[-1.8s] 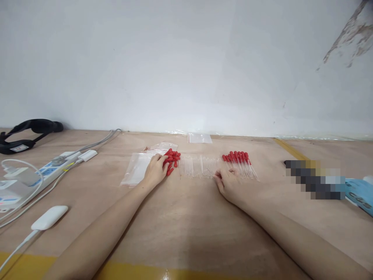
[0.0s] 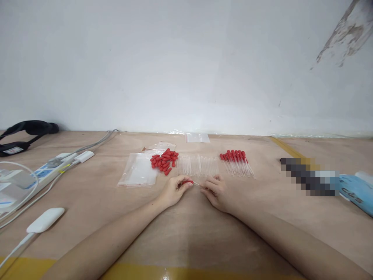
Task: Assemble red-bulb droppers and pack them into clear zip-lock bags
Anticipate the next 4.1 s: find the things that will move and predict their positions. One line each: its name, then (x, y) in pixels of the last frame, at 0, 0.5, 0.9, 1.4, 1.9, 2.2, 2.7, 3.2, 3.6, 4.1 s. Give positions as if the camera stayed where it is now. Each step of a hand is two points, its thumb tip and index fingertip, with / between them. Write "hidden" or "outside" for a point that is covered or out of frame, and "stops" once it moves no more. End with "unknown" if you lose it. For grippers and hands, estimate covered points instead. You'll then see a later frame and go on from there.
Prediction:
red rubber bulb: (189, 181) (188, 187) (189, 190) (195, 179) (221, 157) (218, 157) stops
red rubber bulb: hidden hidden hidden hidden hidden hidden (170, 170) (183, 174) (188, 181) (189, 185)
clear glass dropper tube: hidden hidden hidden hidden hidden hidden hidden (206, 171) (198, 181) (198, 186)
left hand: (192, 184)/(193, 184) (193, 189)/(194, 190) (195, 193)/(195, 193) (192, 190)/(193, 176) (189, 188)/(192, 183) (189, 188)/(192, 184) (172, 171)/(169, 171) (183, 176)/(184, 174) (191, 184)/(192, 184) (192, 186)/(195, 187)
right hand: (204, 189)/(202, 191) (208, 185)/(202, 188) (203, 190)/(202, 193) (210, 180)/(205, 184) (226, 160)/(230, 166) (222, 159)/(226, 167) (218, 163)/(220, 167) (210, 175)/(207, 171) (203, 186)/(199, 183) (204, 188)/(199, 188)

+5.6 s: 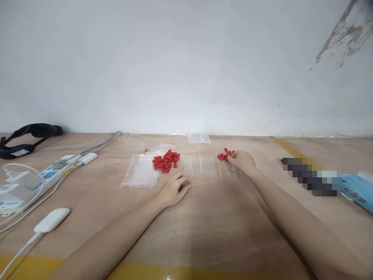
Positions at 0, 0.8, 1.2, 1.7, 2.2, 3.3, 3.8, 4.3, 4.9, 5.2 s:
red rubber bulb: hidden hidden hidden hidden (189, 184) (192, 188) (192, 192) (205, 167) (224, 155) hidden
clear glass dropper tube: hidden hidden hidden (219, 173) (205, 180) (202, 189) (201, 192) (213, 171) hidden hidden
left hand: (189, 187)/(192, 184) (177, 171)/(174, 174) (166, 164)/(166, 164) (165, 162)/(166, 161) (190, 189)/(195, 184) (196, 191)/(196, 186) (196, 195)/(197, 183) (190, 188)/(191, 178) (190, 189)/(192, 186) (190, 190)/(192, 186)
right hand: (229, 157)/(231, 163) (219, 163)/(222, 167) (220, 163)/(223, 166) (220, 172)/(220, 174) (214, 183)/(209, 182) (208, 190)/(204, 191) (204, 191)/(206, 196) (216, 172)/(214, 176) (230, 159)/(233, 165) (218, 164)/(221, 168)

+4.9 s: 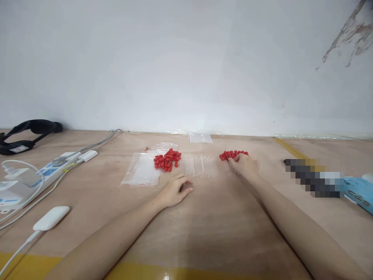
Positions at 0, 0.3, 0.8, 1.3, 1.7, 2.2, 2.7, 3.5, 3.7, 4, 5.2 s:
red rubber bulb: hidden hidden hidden hidden (179, 170) (191, 188) (193, 184) (193, 191) (193, 193) (192, 190) hidden
clear glass dropper tube: hidden hidden hidden (216, 174) (210, 176) (205, 183) (202, 185) (202, 192) (202, 193) (200, 190) hidden
left hand: (192, 189)/(193, 185) (192, 189)/(193, 185) (172, 165)/(169, 164) (175, 167)/(176, 167) (174, 171)/(178, 169) (192, 191)/(196, 187) (195, 185)/(197, 185) (198, 194)/(198, 195) (197, 195)/(198, 195) (197, 192)/(198, 190) (175, 173)/(179, 170)
right hand: (232, 159)/(235, 165) (220, 163)/(223, 168) (217, 163)/(219, 168) (217, 175)/(218, 177) (215, 182)/(210, 178) (213, 187)/(208, 184) (209, 192)/(204, 189) (208, 192)/(204, 193) (205, 192)/(205, 197) (202, 190)/(203, 197) (218, 163)/(220, 165)

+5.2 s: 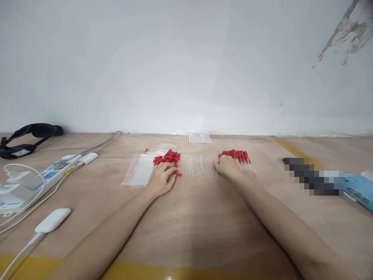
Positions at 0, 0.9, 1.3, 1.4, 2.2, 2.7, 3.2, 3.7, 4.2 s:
red rubber bulb: (178, 174) (191, 181) (192, 187) (193, 189) (193, 192) (218, 154) hidden hidden hidden
clear glass dropper tube: hidden (201, 183) (201, 187) (202, 190) (201, 191) (225, 161) hidden hidden hidden
red rubber bulb: hidden hidden hidden hidden hidden hidden hidden (184, 174) (191, 184)
left hand: (174, 174)/(178, 170) (194, 184)/(196, 182) (195, 189)/(198, 190) (197, 191)/(199, 192) (196, 193)/(197, 195) (173, 168)/(174, 168) (173, 169)/(174, 166) (183, 176)/(184, 174) (193, 185)/(195, 185)
right hand: (218, 163)/(220, 165) (209, 187)/(202, 184) (208, 191)/(201, 190) (209, 190)/(202, 190) (203, 190)/(203, 196) (222, 162)/(223, 170) unknown

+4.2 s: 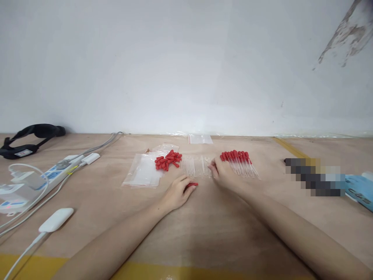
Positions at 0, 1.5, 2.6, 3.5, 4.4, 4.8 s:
red rubber bulb: (193, 184) (194, 192) (220, 154) stops
clear glass dropper tube: (209, 165) (203, 191) hidden hidden hidden hidden
clear glass dropper tube: hidden hidden hidden (211, 167) (205, 178) (200, 182)
left hand: (194, 185)/(197, 185) (198, 194)/(199, 194) (175, 173)/(175, 169) (176, 167)/(179, 165) (189, 180)/(192, 173) (192, 182)/(196, 180)
right hand: (211, 165)/(211, 167) (207, 190)/(206, 194) (223, 159)/(226, 166) (214, 165)/(217, 168) (210, 183)/(207, 181) (206, 188)/(203, 187)

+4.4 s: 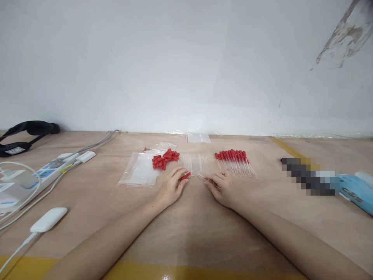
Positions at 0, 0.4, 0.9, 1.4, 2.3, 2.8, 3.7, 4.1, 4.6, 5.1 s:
red rubber bulb: (186, 177) (188, 179) (188, 185) (189, 190) (223, 149) (229, 150) hidden hidden hidden hidden
clear glass dropper tube: (203, 177) (198, 181) (198, 186) (199, 189) (227, 156) hidden hidden hidden hidden hidden
red rubber bulb: hidden hidden hidden hidden hidden (157, 160) (158, 154) (190, 178) (189, 180) (190, 188)
clear glass dropper tube: hidden hidden hidden hidden hidden hidden (207, 165) (204, 175) (199, 183) (200, 188)
left hand: (187, 179)/(189, 173) (190, 181)/(193, 179) (193, 187)/(194, 188) (194, 192)/(195, 193) (165, 162)/(164, 159) (162, 160)/(160, 160) (159, 157)/(160, 153) (190, 180)/(194, 178) (193, 183)/(194, 180) (194, 190)/(197, 190)
right hand: (208, 182)/(204, 180) (203, 187)/(201, 186) (203, 188)/(199, 188) (204, 190)/(203, 193) (226, 157)/(228, 163) (228, 156)/(232, 160) (208, 160)/(209, 161) (211, 178)/(206, 176) (204, 187)/(201, 186) (206, 188)/(201, 190)

